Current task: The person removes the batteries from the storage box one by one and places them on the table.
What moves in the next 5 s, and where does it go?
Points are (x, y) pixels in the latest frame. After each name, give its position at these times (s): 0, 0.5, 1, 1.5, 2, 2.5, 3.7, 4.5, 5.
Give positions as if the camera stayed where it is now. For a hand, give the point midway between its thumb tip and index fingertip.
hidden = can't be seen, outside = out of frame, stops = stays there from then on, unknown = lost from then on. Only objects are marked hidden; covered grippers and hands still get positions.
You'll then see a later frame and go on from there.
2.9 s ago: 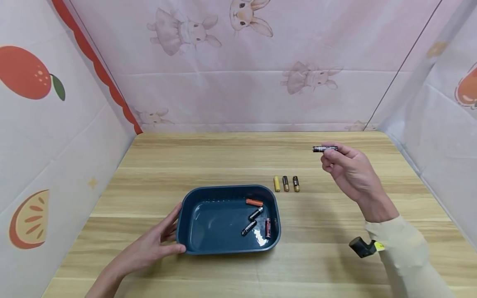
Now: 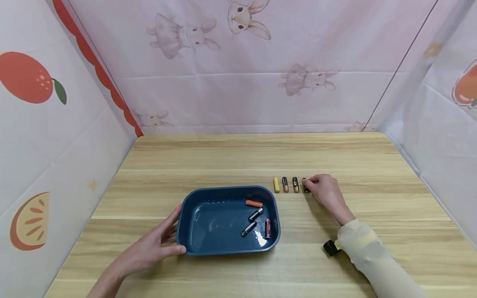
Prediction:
orange battery: (254, 203) (254, 203) (254, 203) (254, 203) (254, 203) (250, 202) (233, 207) (268, 173) (298, 168)
right hand: (301, 182) (303, 181) (304, 170) (281, 174) (253, 191) (245, 201) (227, 201) (263, 165) (293, 159)

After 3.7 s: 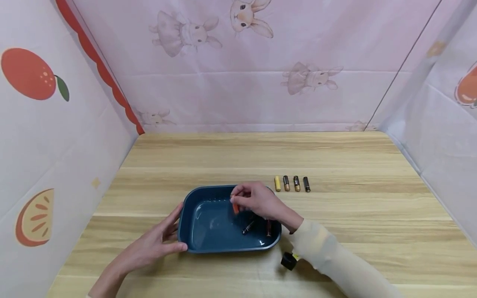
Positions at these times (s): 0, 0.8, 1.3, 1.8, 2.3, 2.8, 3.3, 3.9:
orange battery: (235, 205) (270, 172) (300, 167) (322, 170) (320, 180) (316, 186) stops
right hand: (228, 200) (265, 164) (295, 158) (316, 164) (313, 175) (311, 179) (310, 180) (313, 177)

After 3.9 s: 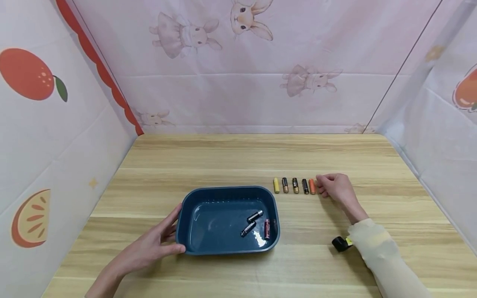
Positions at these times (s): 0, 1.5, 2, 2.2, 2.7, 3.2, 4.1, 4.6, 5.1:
black and grey battery: (248, 229) (248, 229) (247, 230) (245, 231) (235, 237) (236, 216) (282, 180) (300, 176) (307, 175)
right hand: (312, 179) (248, 219) (243, 230) (243, 231) (231, 237) (231, 215) (277, 179) (296, 177) (301, 175)

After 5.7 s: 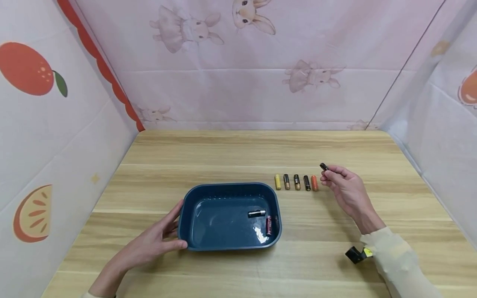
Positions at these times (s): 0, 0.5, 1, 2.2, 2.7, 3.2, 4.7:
black and grey battery: (326, 169) (329, 174) (325, 180) (322, 184) stops
right hand: (320, 171) (323, 174) (321, 181) (318, 184) (321, 181) (316, 173) (256, 208)

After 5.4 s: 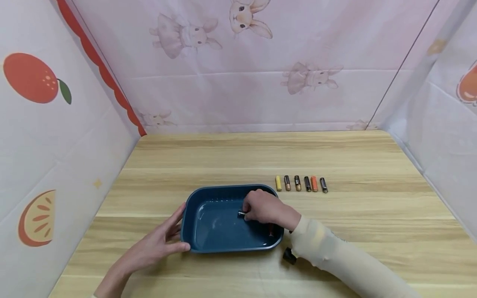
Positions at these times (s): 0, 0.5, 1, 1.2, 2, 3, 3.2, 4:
black and silver battery: (244, 215) (231, 205) (239, 188) (249, 182) (307, 163) (338, 171) (337, 177) (333, 184)
right hand: (243, 216) (229, 209) (235, 191) (245, 186) (301, 165) (332, 173) (332, 178) (328, 185)

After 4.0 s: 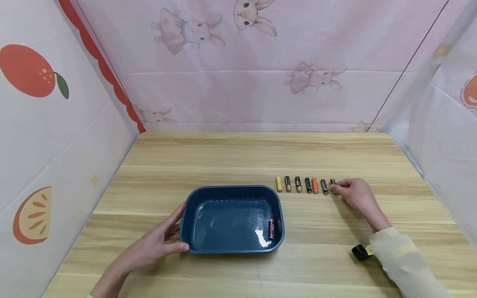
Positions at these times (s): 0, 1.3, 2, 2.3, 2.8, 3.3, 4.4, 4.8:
red and black battery: (271, 229) (271, 229) (271, 229) (271, 229) (271, 229) (271, 229) (255, 226) (247, 214)
right hand: (328, 187) (328, 184) (317, 173) (300, 186) (273, 209) (264, 227) (255, 226) (246, 216)

